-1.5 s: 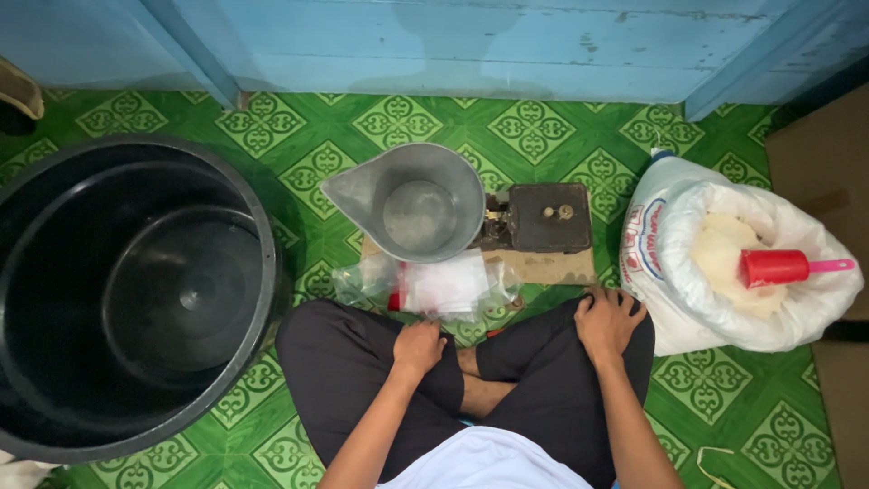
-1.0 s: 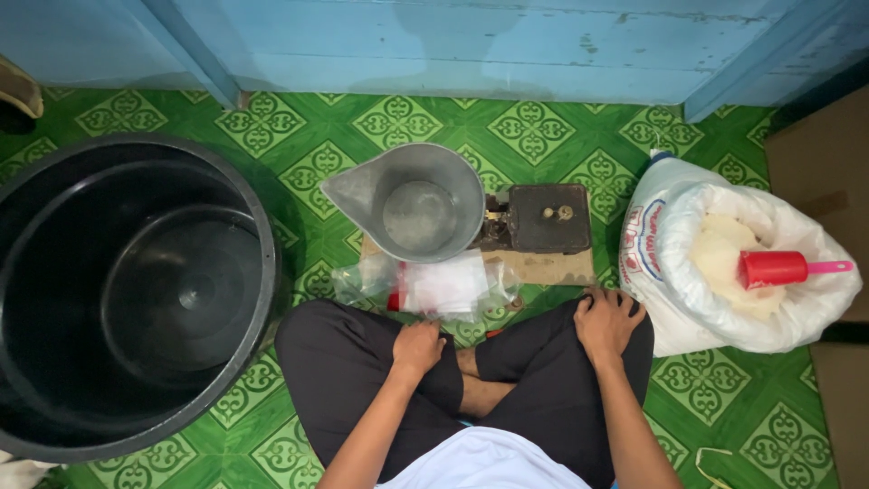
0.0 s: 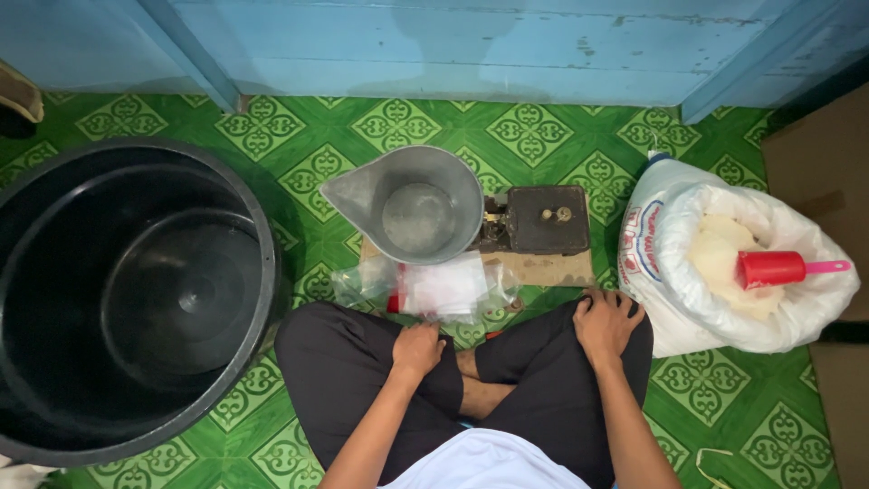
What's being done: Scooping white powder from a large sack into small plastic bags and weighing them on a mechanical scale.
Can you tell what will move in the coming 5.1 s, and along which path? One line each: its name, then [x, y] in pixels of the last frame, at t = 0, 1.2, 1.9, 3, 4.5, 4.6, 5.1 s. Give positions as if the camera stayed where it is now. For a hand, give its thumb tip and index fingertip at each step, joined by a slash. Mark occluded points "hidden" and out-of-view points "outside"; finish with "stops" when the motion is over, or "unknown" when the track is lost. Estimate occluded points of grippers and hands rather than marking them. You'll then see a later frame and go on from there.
right hand: [591, 298]/[591, 298] [589, 300]/[592, 298] [477, 372]/[484, 360] [443, 415]/[444, 366] [440, 407]/[441, 364] stops

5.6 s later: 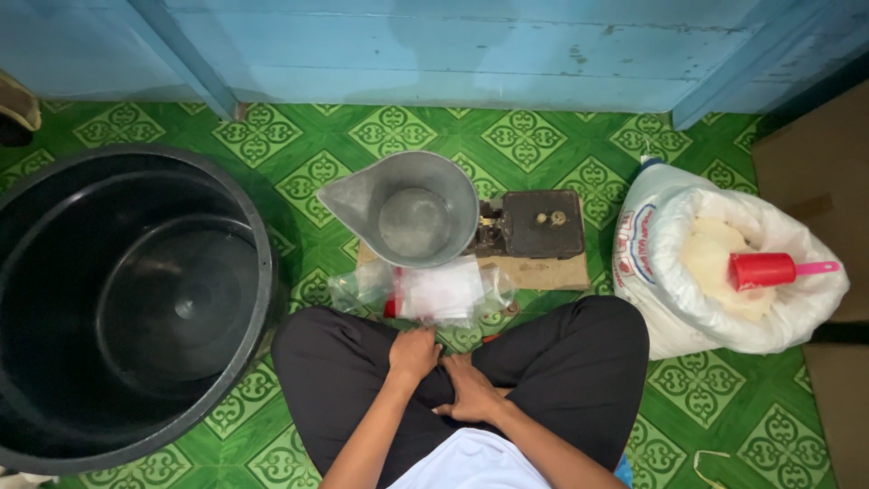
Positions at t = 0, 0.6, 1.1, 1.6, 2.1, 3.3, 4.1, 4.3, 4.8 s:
small clear plastic bag: [358, 287] [358, 287] [358, 287] [358, 287] [358, 287] [362, 285] [447, 293] [489, 294] [541, 282]
left hand: [440, 345]/[433, 335] [439, 346]/[432, 337] [439, 345]/[433, 339] [441, 346]/[433, 338] [442, 344]/[434, 340] [449, 343]/[442, 343] [439, 340]/[435, 344] [448, 333]/[448, 329] [559, 290]/[539, 280]
right hand: [434, 411]/[437, 368] [435, 413]/[437, 368] [435, 413]/[436, 369] [435, 412]/[439, 368] [435, 412]/[436, 358] [387, 289]/[397, 283] [474, 307]/[472, 300] [517, 303]/[519, 298] [549, 304]/[555, 301]

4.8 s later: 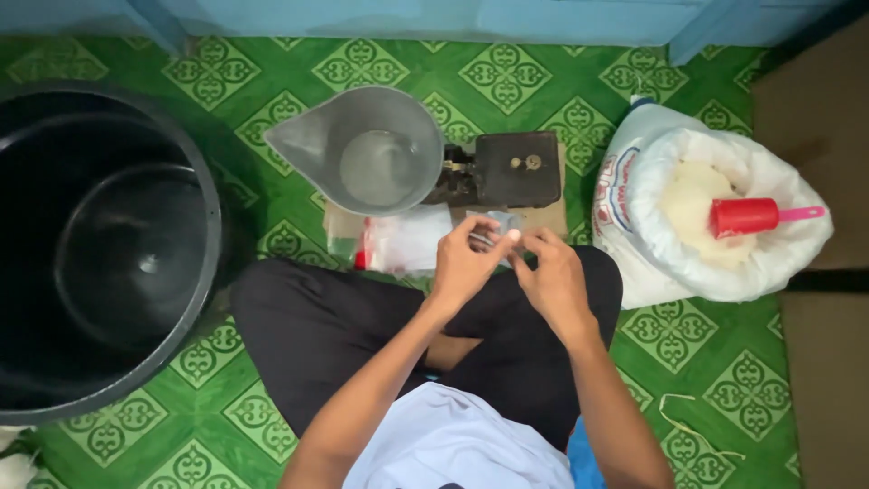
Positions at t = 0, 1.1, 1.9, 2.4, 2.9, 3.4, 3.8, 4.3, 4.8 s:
small clear plastic bag: [497, 231] [624, 221] [643, 245] [654, 259] [657, 264] [655, 246] [651, 252] [646, 258] [642, 264]
left hand: [515, 238]/[497, 229] [613, 213]/[624, 209] [681, 222]/[694, 208] [645, 265]/[663, 246] [646, 271]/[667, 259] [675, 246]/[665, 231] [703, 226]/[709, 197] [716, 235]/[737, 194] [701, 216]/[713, 190]
right hand: [507, 254]/[514, 250] [640, 234]/[634, 223] [767, 228]/[764, 224] [777, 241]/[771, 248] [725, 224]/[793, 212] [744, 226]/[800, 183] [746, 231]/[807, 192] [745, 228]/[816, 207] [747, 233]/[822, 210]

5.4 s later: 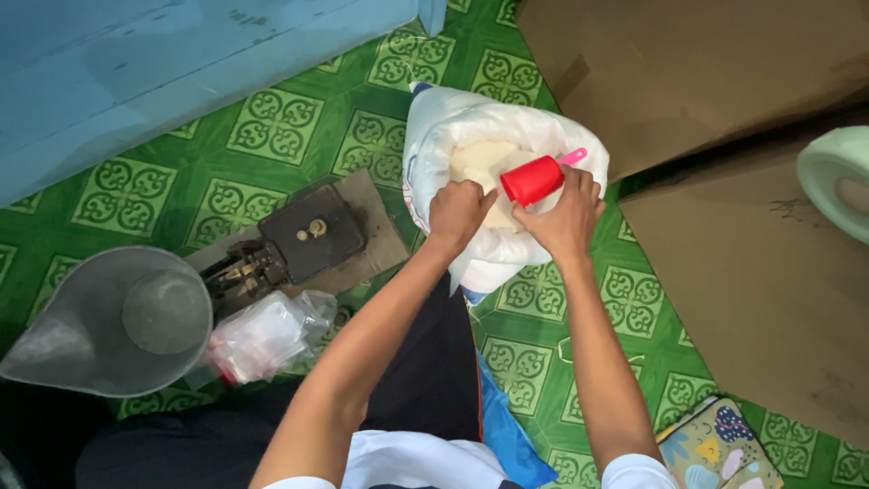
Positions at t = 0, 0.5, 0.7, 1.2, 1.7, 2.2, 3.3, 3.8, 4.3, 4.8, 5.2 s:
red plastic cup: [531, 181] [530, 178] [525, 176] [516, 174] [497, 169] [494, 166] [492, 173] [496, 176] [488, 179] stops
left hand: [492, 192]/[482, 203] [491, 192]/[487, 186] [507, 202]/[492, 161] [495, 189]/[494, 196] [475, 185]/[476, 197] [474, 181]/[475, 195] [469, 186]/[471, 189] [473, 190]/[477, 196] [468, 191]/[468, 199] stops
right hand: [513, 209]/[559, 170] [516, 194]/[558, 177] [514, 210]/[553, 155] [510, 214]/[542, 148] [504, 231]/[511, 179] [501, 232]/[511, 174] [538, 212]/[542, 157] [532, 208]/[531, 156] [533, 178]/[535, 181] [521, 171]/[527, 183] [525, 175]/[532, 182]

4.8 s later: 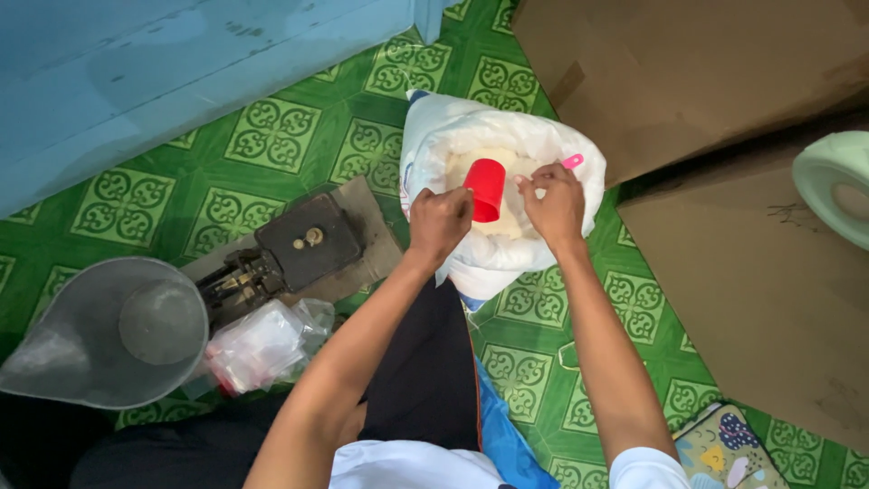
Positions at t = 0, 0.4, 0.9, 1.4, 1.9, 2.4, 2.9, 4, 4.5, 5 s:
small clear plastic bag: [443, 272] [440, 274] [440, 275] [425, 286] [429, 296] [432, 278] [434, 258] stops
red plastic cup: [485, 189] [482, 191] [477, 186] [470, 184] [467, 176] stops
left hand: [466, 199]/[464, 211] [467, 200]/[464, 211] [462, 196]/[465, 208] [464, 223]/[455, 192] [456, 229]/[454, 226] [486, 232]/[475, 220] [559, 229]/[546, 189] [560, 195]/[560, 158] [520, 193]/[509, 154] [564, 153]/[581, 114]
right hand: [518, 179]/[523, 191] [521, 183]/[529, 190] [525, 182]/[530, 198] [520, 191]/[523, 192] [517, 192]/[519, 204] [520, 198]/[523, 206] [595, 203]/[528, 182] [538, 189]/[569, 153] [674, 194]/[605, 137] [536, 172]/[561, 137]

